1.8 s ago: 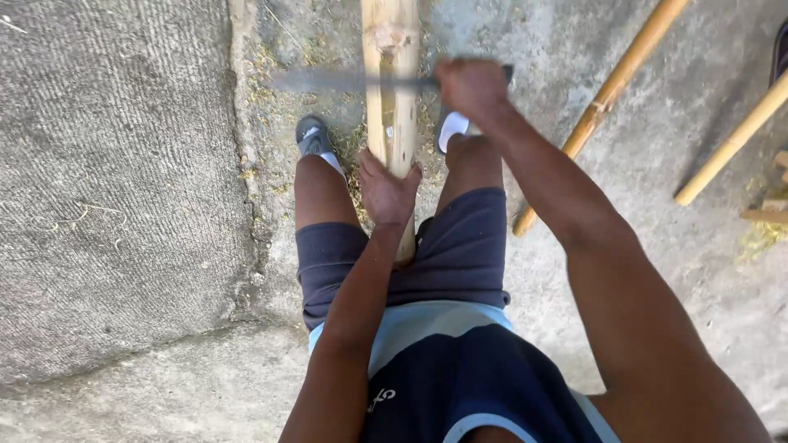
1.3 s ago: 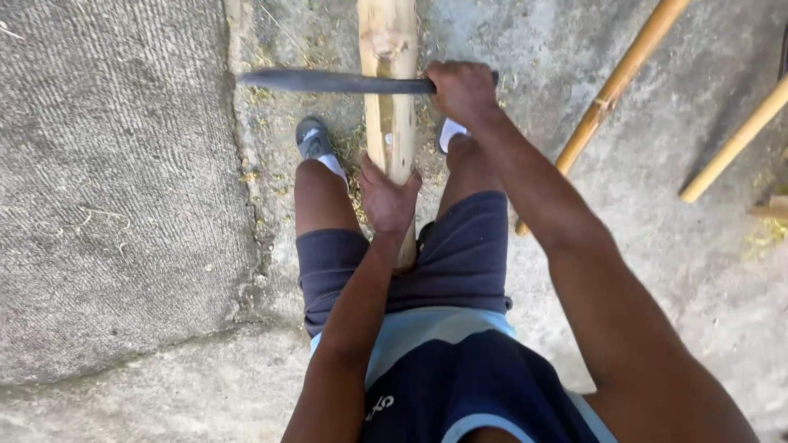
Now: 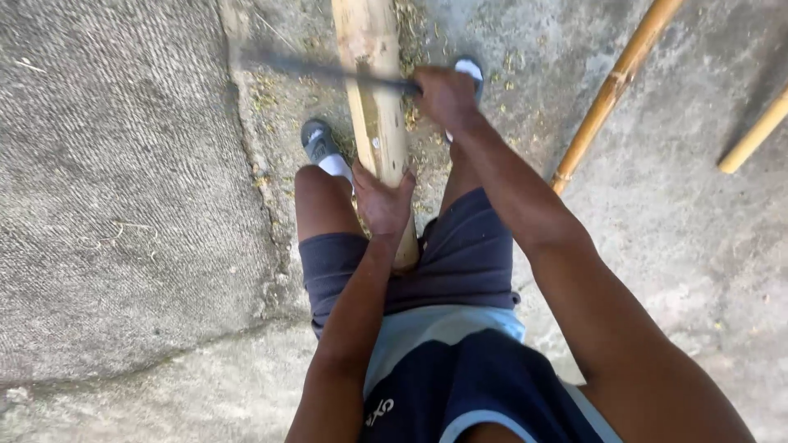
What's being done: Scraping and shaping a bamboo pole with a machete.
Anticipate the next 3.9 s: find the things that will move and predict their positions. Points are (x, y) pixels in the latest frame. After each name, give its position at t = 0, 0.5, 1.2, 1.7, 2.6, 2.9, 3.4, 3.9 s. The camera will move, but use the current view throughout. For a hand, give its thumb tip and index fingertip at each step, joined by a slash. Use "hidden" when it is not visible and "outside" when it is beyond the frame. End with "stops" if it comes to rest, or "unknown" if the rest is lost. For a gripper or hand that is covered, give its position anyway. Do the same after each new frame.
machete: (357, 78) (355, 94) (364, 64) (380, 33) (401, 60) (422, 45) (397, 45) outside
thick pale notched bamboo pole: (378, 126) (376, 130) (378, 122) (384, 123) (398, 131) (398, 132) (391, 139) (391, 139)
left hand: (416, 175)/(354, 162) (413, 173)/(353, 161) (415, 176)/(355, 162) (417, 177)/(358, 164) (427, 186)/(366, 170) (428, 189)/(371, 176) (384, 107)/(356, 67) unknown
right hand: (413, 92)/(420, 95) (412, 100)/(418, 98) (410, 96)/(417, 92) (420, 87)/(428, 89) (428, 112)/(435, 113) (440, 99)/(449, 100) (455, 68)/(470, 72) (405, 5)/(429, 7)

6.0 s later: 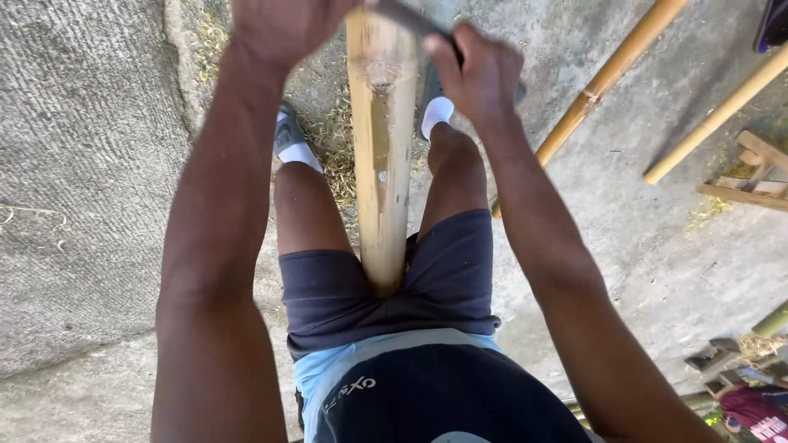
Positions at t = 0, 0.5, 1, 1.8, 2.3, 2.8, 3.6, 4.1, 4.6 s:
machete: (394, 12) (396, 38) (401, 35) (399, 25) (384, 57) outside (381, 32) (378, 31) (380, 3)
right hand: (427, 41)/(457, 61) (430, 68)/(457, 77) (433, 73)/(446, 82) (427, 63)/(444, 82) (426, 60)/(446, 75) (417, 62)/(436, 79) (424, 68)/(438, 86) (423, 52)/(442, 64) (420, 62)/(436, 79)

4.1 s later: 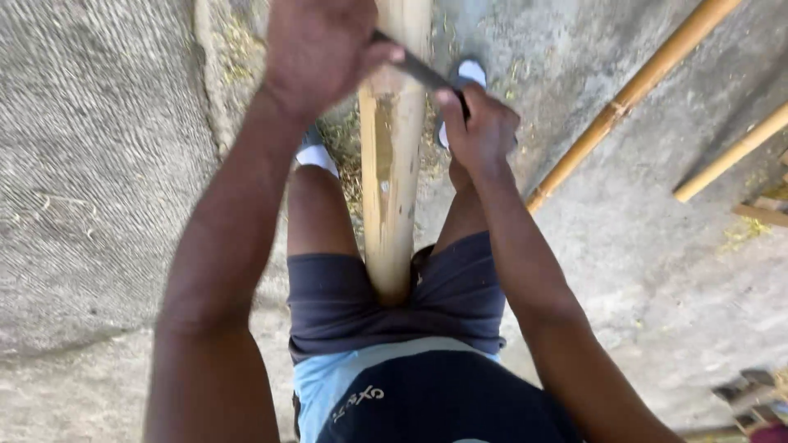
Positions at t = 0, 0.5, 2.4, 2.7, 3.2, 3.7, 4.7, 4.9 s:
machete: (399, 58) (403, 30) (415, 42) (415, 68) (427, 15) (435, 6) (443, 15) (395, 64)
thick pale notched bamboo pole: (390, 158) (390, 158) (390, 158) (390, 158) (390, 158) (400, 158) (415, 164) (414, 160)
right hand: (442, 78)/(460, 90) (438, 87)/(454, 102) (440, 84)/(451, 105) (438, 89)/(449, 108) (443, 63)/(450, 92) (452, 42)/(462, 75) (449, 50)/(468, 60) (448, 82)/(465, 92)

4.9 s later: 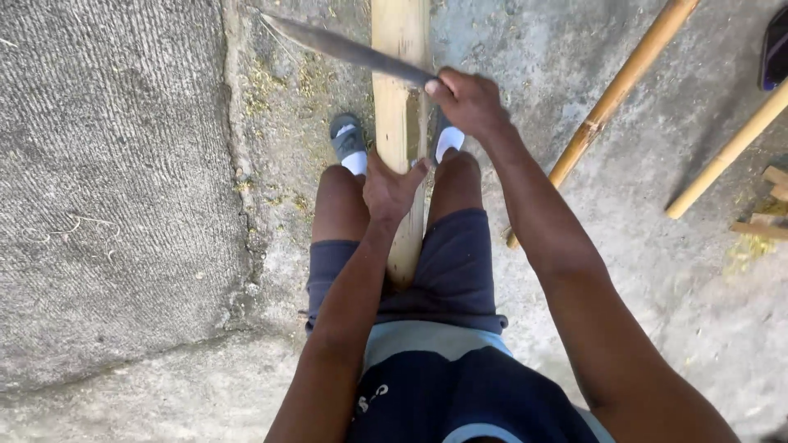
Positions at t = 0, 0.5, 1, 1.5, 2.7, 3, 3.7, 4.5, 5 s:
machete: (382, 62) (384, 45) (408, 5) (376, 92) (391, 62) (374, 19) (394, 41) (396, 70) (395, 79)
thick pale notched bamboo pole: (400, 133) (402, 122) (406, 132) (401, 135) (392, 156) stops
left hand: (428, 163)/(382, 150) (423, 156)/(388, 139) (428, 160)/(390, 147) (423, 158)/(390, 146) (369, 64)/(334, 34) (358, 44)/(318, 45) unknown
right hand: (428, 74)/(444, 86) (422, 53)/(431, 55) (430, 48)/(441, 58) (419, 87)/(431, 92) (419, 66)/(445, 71) (418, 44)/(441, 50) (428, 57)/(450, 69) (430, 85)/(447, 98) (431, 90)/(448, 96)

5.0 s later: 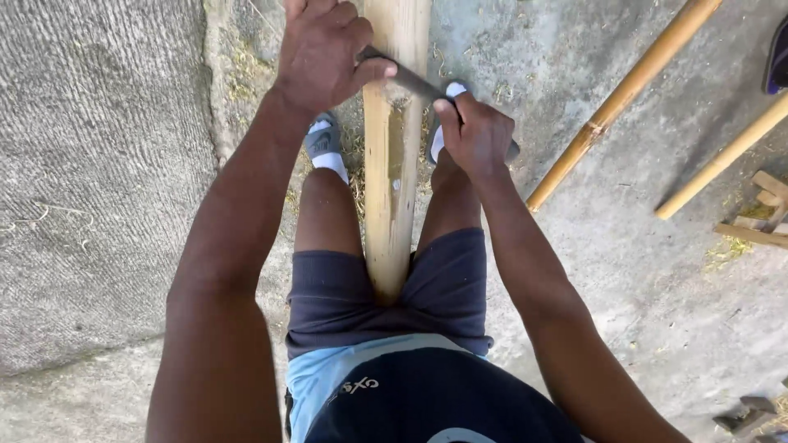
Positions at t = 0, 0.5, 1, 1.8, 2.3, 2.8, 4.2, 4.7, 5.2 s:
machete: (400, 75) (408, 35) (398, 68) (397, 21) (399, 89) (435, 28) (425, 59) (390, 85) (393, 100)
thick pale notched bamboo pole: (392, 158) (392, 158) (392, 158) (392, 158) (392, 158) (392, 158) (406, 140) (401, 150) (400, 153)
left hand: (396, 69)/(362, 42) (396, 63)/(369, 45) (382, 62)/(343, 47) unknown
right hand: (439, 88)/(457, 95) (440, 86)/(456, 99) (432, 82)/(454, 96) (433, 46)/(464, 59) (435, 75)/(466, 89) (434, 46)/(460, 55) (468, 106)/(478, 98) (459, 121)/(468, 112) (457, 132)/(463, 126)

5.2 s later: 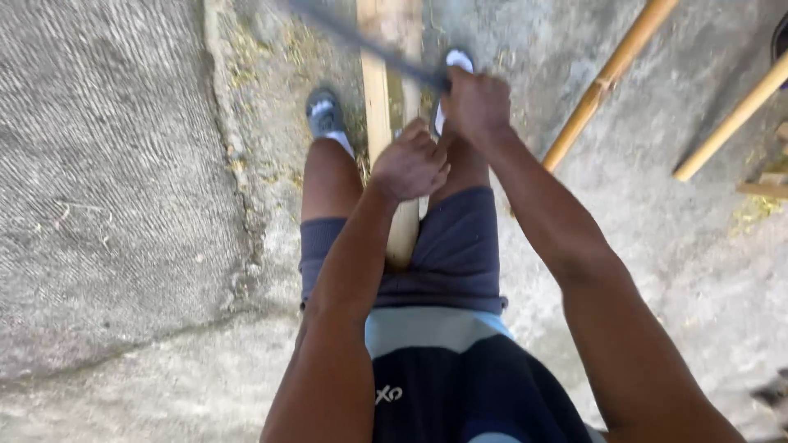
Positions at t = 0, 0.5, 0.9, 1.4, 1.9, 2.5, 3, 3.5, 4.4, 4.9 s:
machete: (382, 53) (372, 87) (411, 10) (369, 25) (370, 24) (369, 94) (361, 90) (387, 10) (367, 110) (359, 101)
thick pale notched bamboo pole: (394, 111) (391, 106) (391, 106) (385, 99) (383, 96) (386, 107) (385, 108) (385, 99) (379, 97) (381, 92)
left hand: (449, 158)/(426, 155) (445, 158)/(422, 156) (445, 161)/(428, 155) (439, 156)/(422, 150) stops
right hand: (451, 82)/(457, 75) (445, 93)/(455, 78) (448, 68)/(458, 65) (435, 71)/(445, 69) (436, 78)/(442, 70) (442, 76)/(441, 70) (438, 80)/(439, 69) (441, 56)/(449, 52) (437, 87)/(440, 84) (432, 81)/(438, 84)

